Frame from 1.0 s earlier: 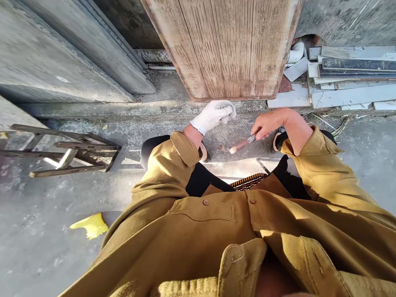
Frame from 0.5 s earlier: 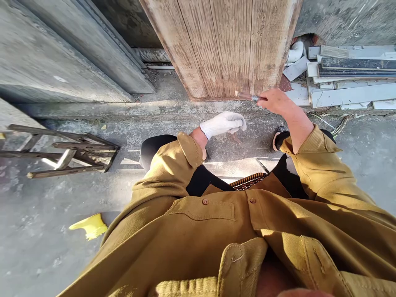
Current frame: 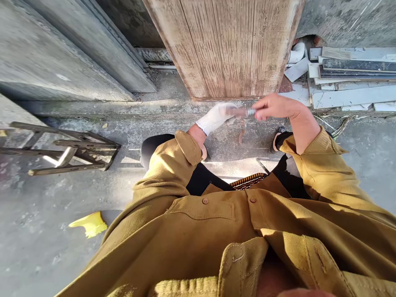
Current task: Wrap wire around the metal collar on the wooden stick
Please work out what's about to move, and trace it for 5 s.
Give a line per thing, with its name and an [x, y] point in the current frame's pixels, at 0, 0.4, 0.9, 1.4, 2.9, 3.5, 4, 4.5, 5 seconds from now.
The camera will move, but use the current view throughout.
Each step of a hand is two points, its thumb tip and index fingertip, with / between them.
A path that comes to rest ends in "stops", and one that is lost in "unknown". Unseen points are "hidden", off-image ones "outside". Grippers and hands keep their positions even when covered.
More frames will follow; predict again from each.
straight wooden stick with wire collar: [257, 92] [258, 86] [255, 104] [254, 120] [262, 139] [264, 108] [274, 95] [264, 109] [265, 103]
curved wooden stick with wire coil: [243, 131] [233, 144] [244, 142] [231, 142] [236, 162] [248, 153] [233, 155] [238, 160] [239, 151]
left hand: [241, 113]/[239, 118] [246, 124]/[246, 130] [244, 124]/[243, 129] [247, 120]/[243, 123] [246, 130]/[246, 136] [255, 140]/[255, 146] [251, 132]/[254, 138] [254, 140]/[253, 146] [251, 131]/[254, 136]

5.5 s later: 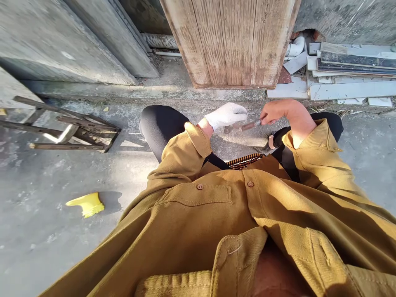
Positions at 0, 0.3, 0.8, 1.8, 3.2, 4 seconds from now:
straight wooden stick with wire collar: [257, 123] [253, 95] [257, 78] [258, 90] [258, 85] [258, 91]
curved wooden stick with wire coil: [228, 130] [248, 123] [248, 122] [236, 149] [230, 135] [242, 131]
left hand: [246, 119]/[244, 123] [247, 108]/[246, 113] [238, 120]/[240, 113] [249, 115]/[250, 119] [249, 116]/[249, 121] [239, 108]/[242, 104]
right hand: [258, 128]/[266, 123] [251, 106]/[259, 109] [254, 86]/[260, 93] [253, 98]/[264, 100] [256, 93]/[265, 94] [253, 100]/[265, 103]

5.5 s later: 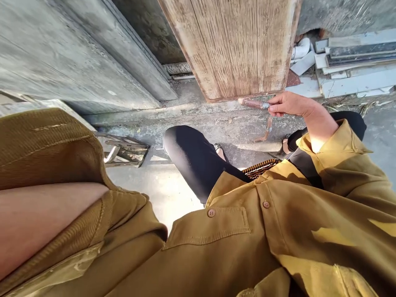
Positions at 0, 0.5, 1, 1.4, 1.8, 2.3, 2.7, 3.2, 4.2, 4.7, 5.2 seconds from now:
straight wooden stick with wire collar: [264, 106] [262, 107] [257, 87] [259, 73] [262, 85] [271, 114] [265, 85] [257, 86] [264, 76] [258, 101] [271, 72]
curved wooden stick with wire coil: [268, 130] [271, 128] [252, 126] [239, 125] [251, 116] [243, 122] [255, 136] [261, 120] [263, 114] [254, 117] [245, 119]
right hand: [267, 112]/[275, 114] [267, 112]/[272, 116] [259, 97]/[266, 103] [259, 80]/[265, 86] [264, 98]/[266, 101] [276, 112]/[277, 115] [265, 90]/[262, 95] [257, 91]/[264, 94] [266, 84]/[269, 90] [260, 109]/[267, 109] [273, 80]/[275, 84]

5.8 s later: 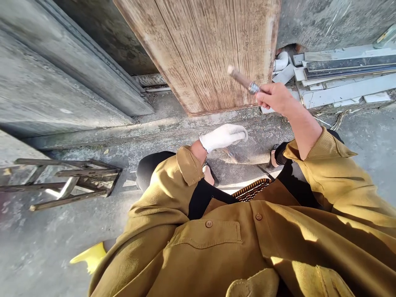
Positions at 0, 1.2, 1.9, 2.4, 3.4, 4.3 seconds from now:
straight wooden stick with wire collar: [254, 87] [246, 143] [250, 113] [245, 105] [250, 95] [257, 91]
curved wooden stick with wire coil: [231, 155] [220, 161] [242, 164] [241, 166] [248, 157] [246, 157]
left hand: [247, 136]/[246, 142] [235, 123]/[233, 127] [242, 127]/[240, 132] [242, 124]/[241, 130] [249, 134]/[247, 140] [244, 130]/[242, 136]
right hand: [251, 96]/[255, 104] [253, 146]/[257, 148] [256, 118]/[258, 122] [244, 115]/[251, 120] [248, 102]/[251, 107] [259, 97]/[262, 102]

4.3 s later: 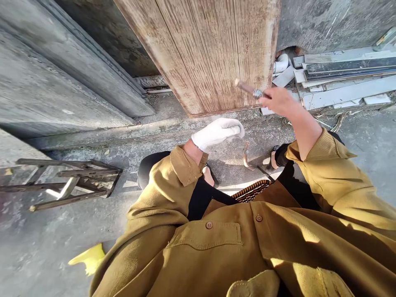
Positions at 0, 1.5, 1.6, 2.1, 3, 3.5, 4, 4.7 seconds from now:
straight wooden stick with wire collar: [257, 93] [258, 88] [260, 82] [250, 118] [256, 139] [247, 97] [247, 129] [254, 117]
curved wooden stick with wire coil: [246, 158] [244, 154] [241, 144] [226, 153] [231, 156] [249, 154] [237, 152] [234, 153]
left hand: [244, 132]/[242, 137] [246, 124]/[246, 131] [249, 128]/[246, 135] [244, 130]/[241, 134] [246, 141]/[243, 142] [250, 132]/[247, 137] [245, 129]/[242, 132] [241, 130]/[238, 135]
right hand: [259, 99]/[262, 104] [252, 93]/[261, 101] [254, 89]/[262, 98] [249, 128]/[258, 130] [262, 140]/[269, 140] [244, 108]/[248, 114] [249, 136]/[258, 135] [259, 122]/[262, 124]

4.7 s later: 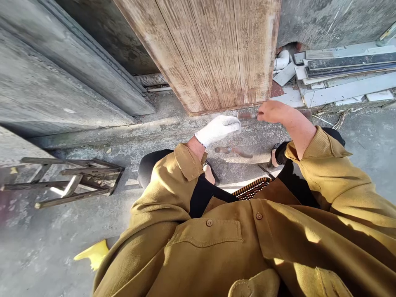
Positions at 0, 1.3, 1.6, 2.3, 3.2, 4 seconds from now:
straight wooden stick with wire collar: [254, 115] [247, 113] [258, 84] [273, 66] [235, 106] [249, 133]
curved wooden stick with wire coil: [235, 151] hidden [247, 141] [245, 135] [240, 145] [258, 152]
right hand: [260, 120]/[263, 122] [246, 122]/[252, 123] [258, 91]/[259, 97] [271, 71]/[264, 73] [230, 111]/[237, 115] [251, 142]/[259, 139]

